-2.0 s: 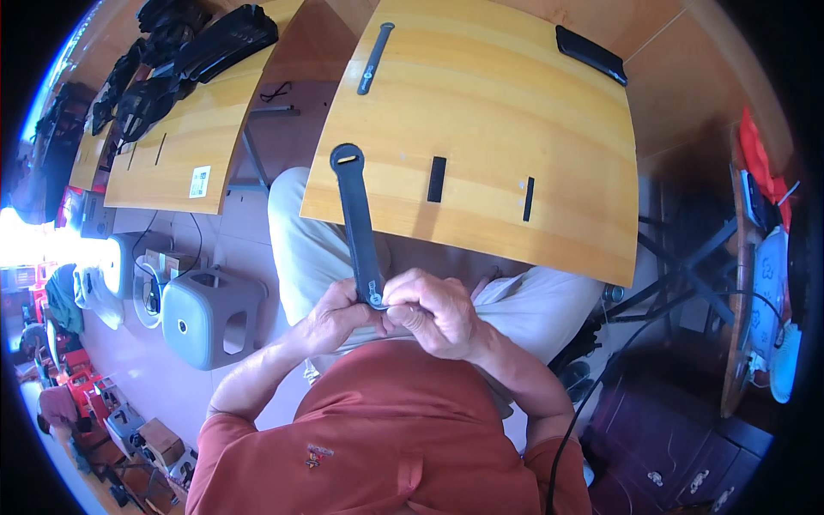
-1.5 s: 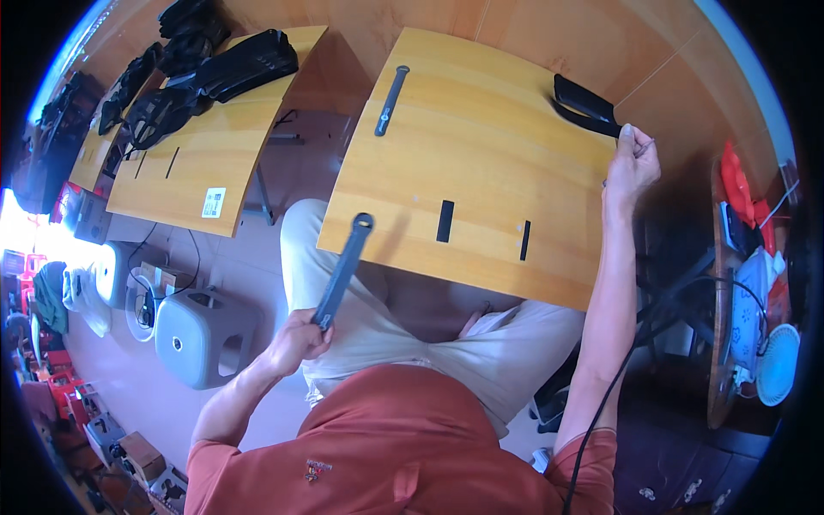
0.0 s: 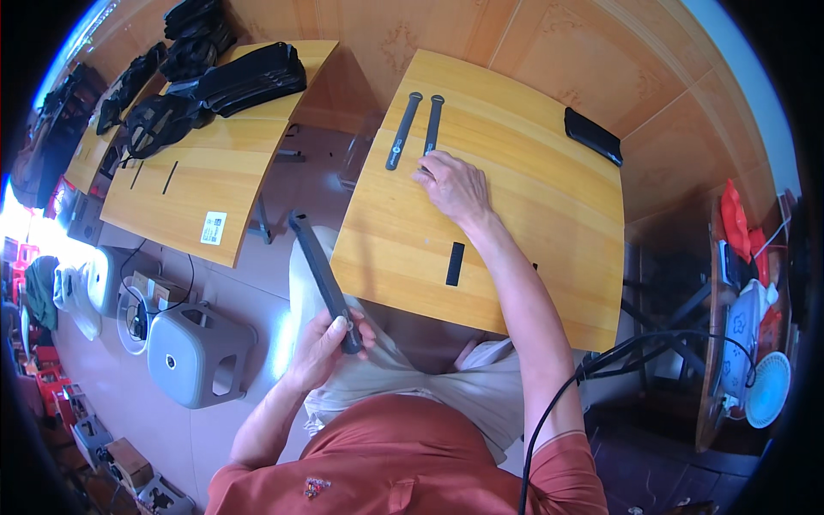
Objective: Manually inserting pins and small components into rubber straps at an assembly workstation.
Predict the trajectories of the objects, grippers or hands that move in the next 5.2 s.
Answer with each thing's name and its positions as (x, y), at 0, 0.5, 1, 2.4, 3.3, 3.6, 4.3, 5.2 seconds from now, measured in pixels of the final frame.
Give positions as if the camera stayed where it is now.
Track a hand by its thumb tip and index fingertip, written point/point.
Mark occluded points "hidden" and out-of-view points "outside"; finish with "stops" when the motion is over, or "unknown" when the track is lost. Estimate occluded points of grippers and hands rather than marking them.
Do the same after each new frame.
bundle of black straps: (324, 279) (325, 266) (351, 276) (348, 297) (348, 304) (343, 313) (345, 314) (355, 326)
small thin metal pin tool: hidden (436, 253) (427, 317) (428, 322) (423, 325) hidden hidden hidden
left hand: (338, 318)/(359, 315) (357, 296)/(368, 284) (392, 301)/(397, 279) (409, 318)/(406, 293) (409, 324)/(406, 301) (411, 326)/(404, 303) (407, 358)/(407, 325) (404, 382)/(399, 362)
right hand: (421, 172)/(426, 168) (437, 262)/(441, 253) (431, 325)/(429, 309) (434, 332)/(435, 321) (435, 331)/(428, 309) (434, 337)/(428, 312) (435, 367)/(417, 347) (415, 378)/(413, 372)

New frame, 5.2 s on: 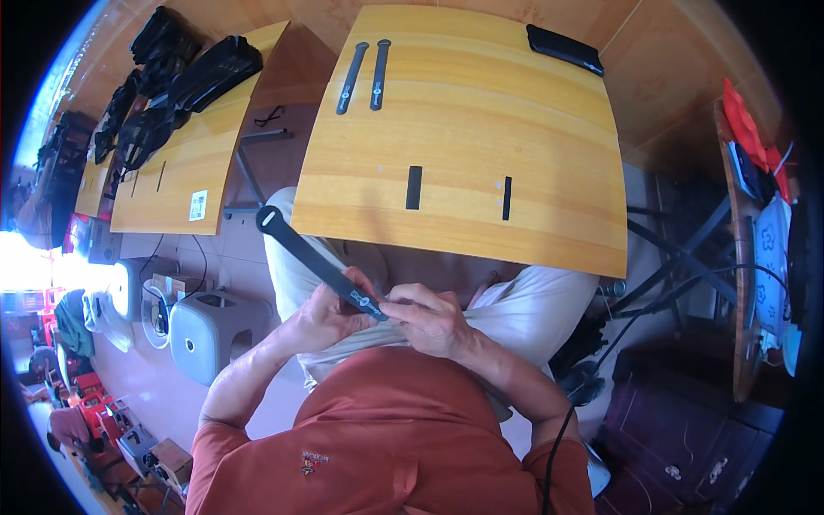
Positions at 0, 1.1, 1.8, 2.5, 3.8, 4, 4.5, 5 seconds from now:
bundle of black straps: (321, 265) (329, 281) (352, 245) (309, 253) (303, 250) (304, 245) (307, 238) (305, 208)
black strap with white logo: hidden hidden hidden (548, 86) (407, 68) (404, 69) (404, 80) (404, 80)
small thin metal pin tool: hidden hidden hidden hidden hidden hidden (409, 119) (380, 248)
left hand: (378, 320)/(372, 299) (387, 345)/(379, 321) (372, 322)/(378, 312) (307, 322)/(315, 315) (329, 285)/(349, 267) (332, 281)/(352, 263) (340, 272)/(354, 251) (344, 234)/(358, 219)
right hand: (393, 317)/(385, 307) (392, 338)/(393, 331) (376, 336)/(380, 321) (589, 96)/(589, 99) (404, 106)/(412, 104) (398, 106)/(408, 103) (404, 125)/(412, 108) (392, 255)/(385, 241)

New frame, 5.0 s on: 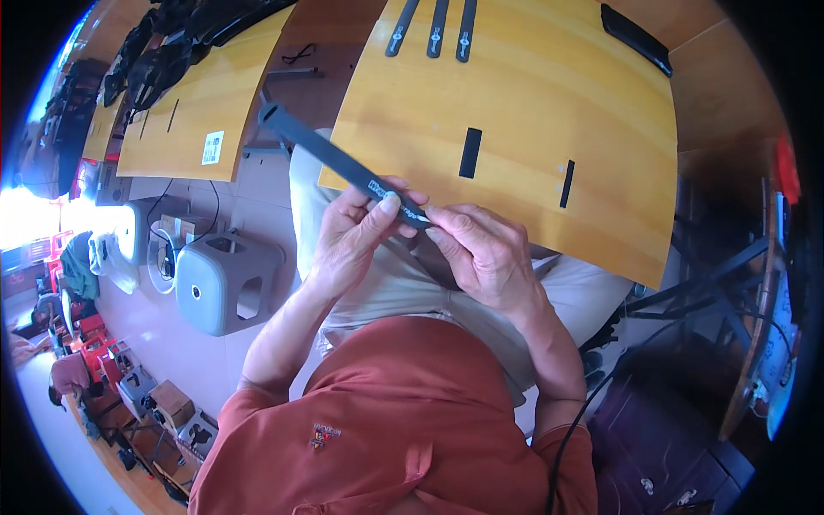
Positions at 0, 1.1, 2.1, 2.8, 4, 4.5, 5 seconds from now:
bundle of black straps: (341, 164) (350, 175) (337, 222) (329, 218) (368, 237) (365, 208) (366, 221)
small thin metal pin tool: (426, 220) (431, 236) (431, 235) (423, 237) hidden hidden hidden
left hand: (386, 199)/(403, 182) (402, 220)/(406, 189) (412, 235)/(405, 212) (413, 240)/(412, 218) (397, 276)/(412, 260) (409, 279)/(418, 257) (402, 297)/(416, 280)
right hand: (439, 230)/(434, 214) (444, 249)/(439, 227) (437, 246)/(439, 217) (432, 251)/(428, 224) (449, 286)/(424, 272) (423, 287)/(421, 264) (429, 283)/(426, 281)

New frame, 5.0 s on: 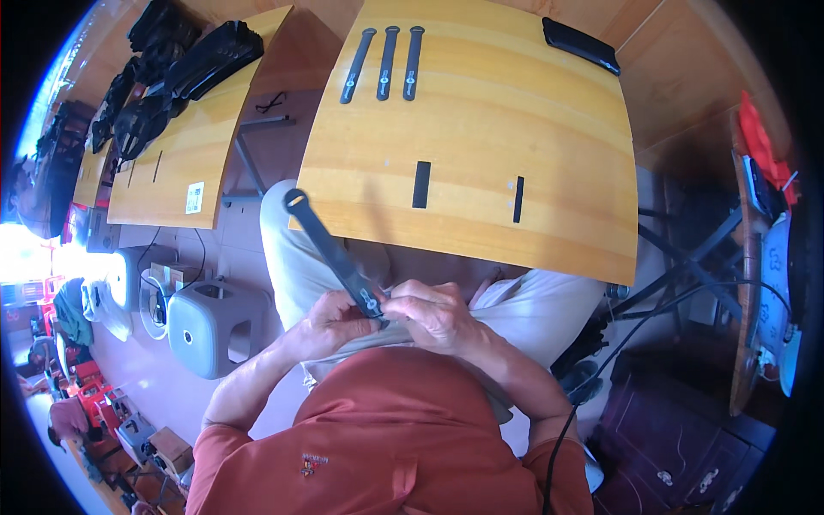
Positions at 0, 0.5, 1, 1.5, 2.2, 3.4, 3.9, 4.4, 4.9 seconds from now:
bundle of black straps: (333, 256) (336, 264) (366, 245) (337, 248) (331, 247) (318, 229) (316, 220) (313, 227) (310, 228)
black strap with white logo: hidden hidden hidden (556, 50) (445, 59) (442, 68) stops
small thin metal pin tool: hidden hidden (364, 313) hidden hidden (441, 145) (388, 267) (388, 276) (388, 275)
left hand: (374, 324)/(386, 307) (358, 335)/(372, 304) (341, 315)/(361, 320) (315, 305)/(339, 314) (339, 299)/(358, 292) (351, 270)/(366, 253) (355, 251)/(363, 222) (358, 260)/(361, 227) (357, 263)/(360, 229)
right hand: (397, 308)/(392, 305) (385, 328)/(379, 325) (382, 302)/(382, 299) (588, 64)/(588, 64) (452, 100)/(456, 99) (436, 148)/(441, 132) (395, 274)/(391, 259) (395, 283)/(393, 270) (395, 282)/(392, 268)

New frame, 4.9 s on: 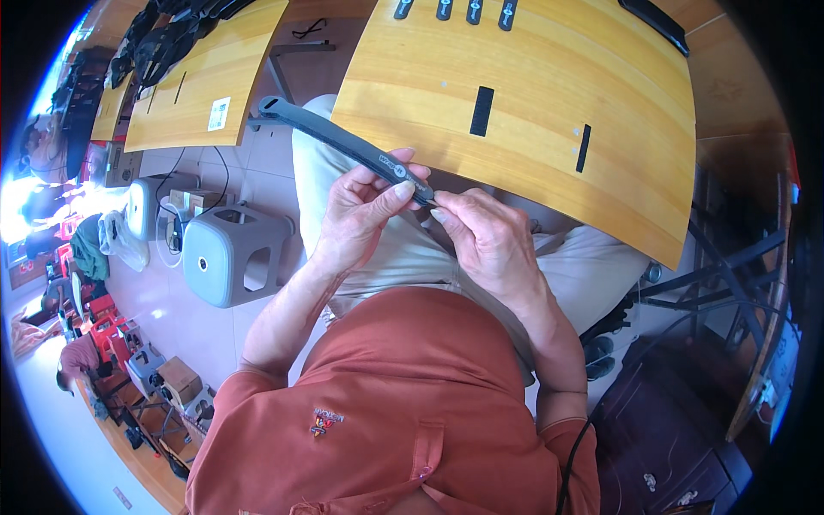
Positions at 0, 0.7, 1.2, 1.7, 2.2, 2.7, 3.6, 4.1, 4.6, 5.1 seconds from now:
bundle of black straps: (350, 143) (328, 187) (356, 192) (343, 207) (421, 214) (368, 172) (391, 194) (391, 193) (410, 197) (440, 174)
left hand: (401, 187)/(407, 151) (410, 205)/(403, 170) (426, 214)/(429, 193) (411, 214)/(403, 191) (416, 259)/(424, 235) (415, 236)/(405, 194) (416, 274)/(418, 253) (431, 277)/(437, 258) (435, 276)/(442, 257) (420, 274)/(434, 268)
right hand: (442, 215)/(441, 197) (432, 211)/(435, 200) (443, 216)/(447, 213) (422, 215)/(416, 204) (432, 246)/(422, 249) (428, 239)/(413, 227) (437, 272)/(422, 262) (438, 265)/(433, 263) (459, 245)/(458, 243) (435, 254)/(434, 250)

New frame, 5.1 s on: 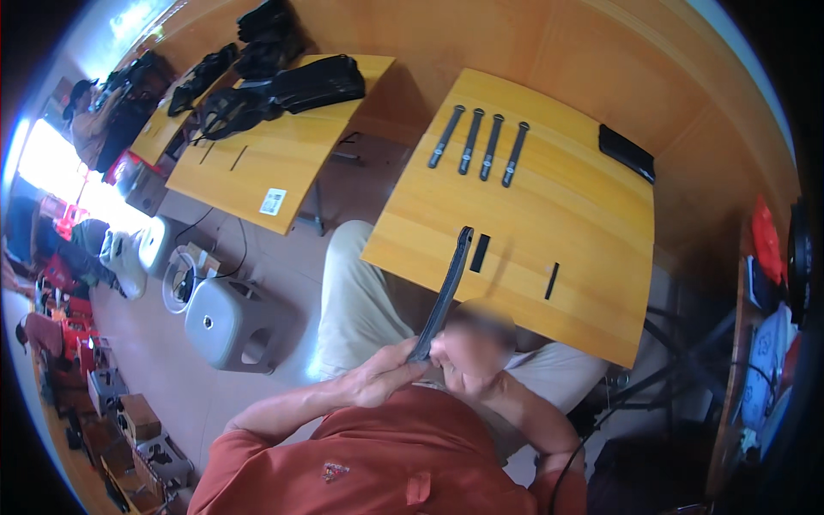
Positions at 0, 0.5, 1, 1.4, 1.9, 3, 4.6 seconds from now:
bundle of black straps: (445, 296) (425, 311) (408, 283) (388, 296) (390, 295) (387, 252) (384, 262)
black strap with white logo: hidden (609, 148) (557, 156) (547, 156) (544, 157) (539, 173) (539, 173)
small thin metal pin tool: hidden hidden hidden hidden hidden (453, 296) (440, 319)
left hand: (422, 366)/(432, 363) (400, 364)/(406, 367) (387, 335)/(408, 337) (403, 348)/(417, 335) (414, 349)/(423, 331) (421, 292)/(432, 277) (423, 302)/(429, 284)
right hand: (437, 350)/(438, 346) (666, 156)/(665, 159) (559, 180)/(560, 179) (541, 190)/(544, 189) (535, 193)/(538, 192) (458, 318)/(460, 305) (448, 326)/(443, 324)

